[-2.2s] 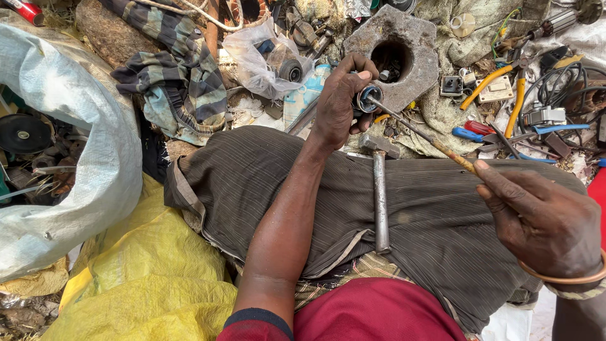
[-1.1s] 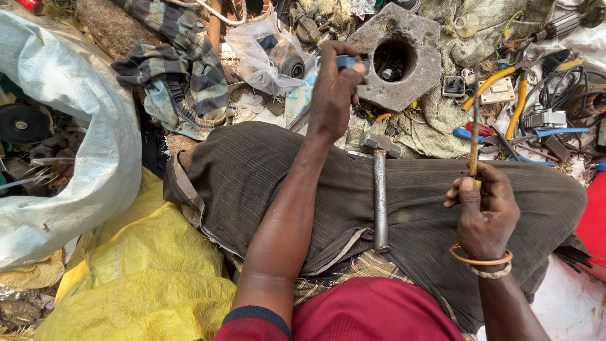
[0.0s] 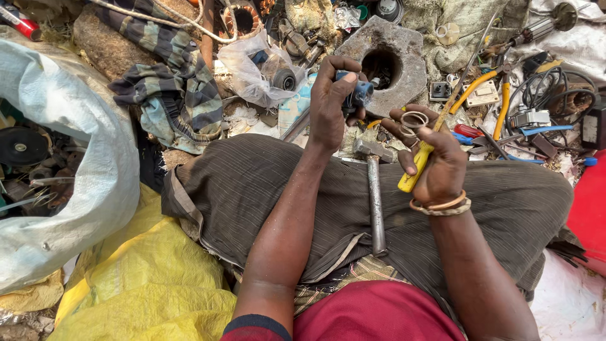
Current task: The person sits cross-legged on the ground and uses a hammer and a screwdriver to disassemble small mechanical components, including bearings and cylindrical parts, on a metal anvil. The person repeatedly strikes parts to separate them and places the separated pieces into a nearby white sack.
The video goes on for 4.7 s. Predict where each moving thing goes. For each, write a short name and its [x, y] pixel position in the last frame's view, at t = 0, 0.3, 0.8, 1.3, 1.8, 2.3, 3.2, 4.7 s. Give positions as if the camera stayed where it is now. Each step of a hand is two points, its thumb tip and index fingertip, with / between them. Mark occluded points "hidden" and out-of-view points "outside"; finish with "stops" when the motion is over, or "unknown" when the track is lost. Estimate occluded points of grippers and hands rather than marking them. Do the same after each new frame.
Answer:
yellow-handled screwdriver: [442, 117] [440, 112] [405, 90] [412, 102] [421, 106] [348, 117] hidden [427, 122]
blue cylindrical component: [356, 91] [349, 80] [347, 91] [339, 85] [333, 79] [323, 68] [379, 106] [342, 99]
metal coil spring: [414, 123] [401, 108] hidden hidden hidden outside stops
left hand: [348, 81]/[354, 74] [361, 70]/[350, 66] [331, 73]/[340, 59] [402, 104]/[400, 80] [311, 65]/[329, 64] [297, 64]/[308, 59] [382, 126]/[374, 94] [350, 108]/[333, 97]
right hand: [428, 136]/[415, 115] [423, 92]/[419, 83] [353, 109]/[372, 77] [412, 108]/[393, 96] [413, 90]/[402, 81] [329, 123]/[323, 96] [397, 116]/[398, 107] [375, 175]/[373, 173]

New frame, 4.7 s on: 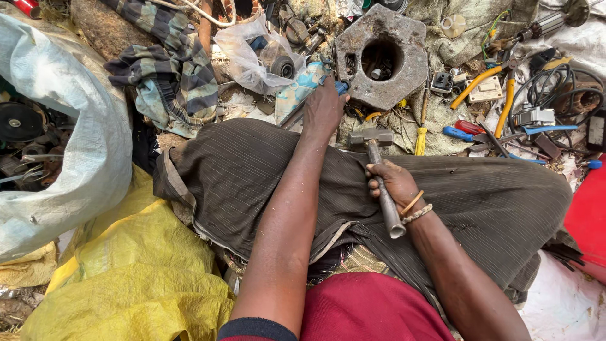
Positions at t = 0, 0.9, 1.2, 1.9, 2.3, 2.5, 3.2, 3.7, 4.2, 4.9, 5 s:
metal-handled hammer: [379, 170] [404, 93] [371, 100] [396, 106] [393, 126] [398, 132] [399, 140] [400, 147] stops
blue cylindrical component: [339, 88] [343, 93] [345, 101] [342, 98] [334, 86] [323, 65] [327, 60] [379, 97] [379, 98] [371, 108] [371, 109]
left hand: [346, 97]/[330, 86] [351, 101]/[332, 96] [351, 104]/[333, 95] [345, 107]/[334, 89] [350, 89]/[331, 81] [332, 59]/[326, 60] [333, 56]/[328, 59] [374, 77]/[364, 91] [373, 81]/[363, 96] stops
right hand: [370, 165]/[368, 163] [390, 125]/[423, 90] [367, 123]/[384, 83] [385, 131]/[409, 101] [388, 131]/[396, 114] [382, 107]/[390, 99] [311, 49]/[305, 30] [393, 102]/[390, 92] [380, 111]/[390, 93] [384, 98]/[378, 109] [388, 96]/[377, 113]

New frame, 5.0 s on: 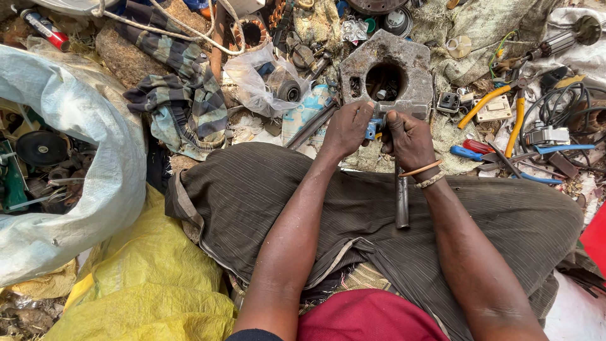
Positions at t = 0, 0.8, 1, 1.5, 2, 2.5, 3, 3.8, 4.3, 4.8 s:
metal-handled hammer: [401, 159] [401, 159] [401, 159] [400, 149] [397, 114] [390, 116] [406, 115] [399, 146] [388, 189] [388, 189]
blue cylindrical component: [374, 127] [379, 111] [379, 112] [351, 102] [355, 104] [353, 105] [354, 104] [368, 105] [293, 65] [273, 63]
left hand: [371, 102]/[370, 117] [384, 117]/[379, 101] [382, 110]/[372, 98] [359, 108]/[342, 92] [357, 119]/[345, 99] [358, 115]/[346, 105] [356, 116]/[345, 105] [369, 124]/[354, 87] [302, 88]/[277, 59] [282, 72]/[262, 51]
right hand: [389, 115]/[380, 131] [398, 107]/[391, 128] [401, 105]/[390, 129] [389, 156]/[398, 154] [393, 155]/[418, 124] [388, 149]/[414, 118] [399, 154]/[426, 123] [405, 136]/[421, 115] [357, 140]/[357, 134] [294, 99]/[304, 69]

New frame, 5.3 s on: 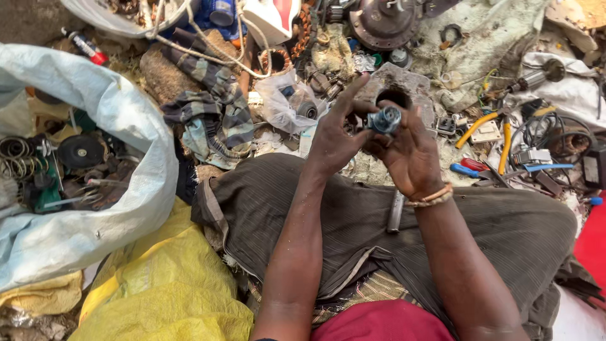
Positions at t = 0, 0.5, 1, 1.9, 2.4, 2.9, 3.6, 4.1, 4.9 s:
blue cylindrical component: [384, 120] [385, 126] [372, 119] hidden hidden hidden hidden hidden hidden
small dark metal insert: [364, 121] [289, 93] [276, 98] [285, 89] [297, 118] hidden hidden hidden hidden
small round metal fitting: hidden hidden [317, 84] [317, 84] [317, 84] [317, 84] [317, 84] [323, 81] [319, 61]
left hand: [382, 134]/[365, 75] [274, 93]/[270, 84] [267, 99]/[265, 89] [280, 84]/[280, 79] [303, 120]/[304, 119] [356, 318]/[359, 301] outside/[341, 323] [314, 75]/[323, 75] [314, 56]/[315, 54]
right hand: [424, 110]/[387, 105] [407, 111]/[375, 113] [391, 107]/[361, 111] [259, 26]/outside [431, 267]/[433, 266] [438, 306]/[433, 301] [481, 329]/[469, 302] [460, 182]/[450, 177] [418, 168]/[415, 166]

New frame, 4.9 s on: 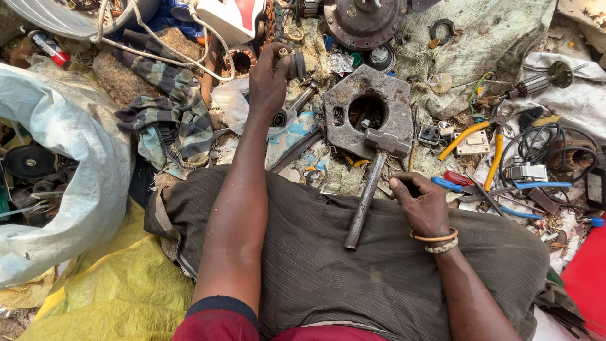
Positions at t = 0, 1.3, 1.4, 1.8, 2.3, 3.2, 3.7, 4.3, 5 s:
metal-handled hammer: [375, 175] [375, 175] [375, 175] [375, 175] [375, 175] [375, 175] [375, 175] [375, 175] [393, 182]
small round metal fitting: [293, 64] [383, 157] [392, 171] [395, 172] [393, 171] [410, 164] [409, 167] [403, 178] [339, 133]
left hand: [287, 59]/[289, 56] [381, 168]/[376, 152] [392, 181]/[389, 163] [388, 183]/[387, 162] [391, 176]/[394, 159] [409, 161]/[394, 168] [410, 177]/[393, 175] [409, 179]/[412, 159] [334, 139]/[333, 119]
right hand: [392, 183]/[392, 179] [408, 181]/[407, 160] [406, 181]/[402, 165] [408, 183]/[404, 169] [410, 176]/[400, 170] [410, 170]/[421, 154] [409, 174]/[417, 159] [403, 180]/[401, 171] [376, 183]/[379, 182]

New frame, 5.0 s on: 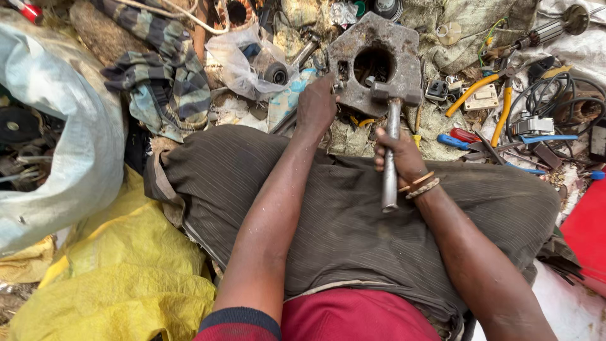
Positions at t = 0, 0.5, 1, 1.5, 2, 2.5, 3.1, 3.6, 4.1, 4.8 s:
metal-handled hammer: [393, 131] [370, 106] [363, 102] [354, 107] [349, 107] [357, 105] [357, 106] [355, 103] [354, 95] [351, 95]
left hand: [332, 93]/[331, 72] [329, 96]/[323, 56] [328, 96]/[336, 86] [336, 96]/[333, 83] [327, 89]/[333, 81] [331, 87]/[336, 91] [328, 86]/[332, 95] [326, 84]/[329, 96] [330, 94]/[328, 94] [342, 97]/[334, 91]
right hand: [377, 133]/[379, 133] [371, 129]/[390, 106] [370, 125]/[386, 103] [361, 129]/[376, 108] [362, 125]/[382, 102] [363, 129]/[375, 109] [366, 127]/[383, 104] [365, 126]/[384, 101] [368, 122]/[385, 97] [361, 121]/[378, 97]

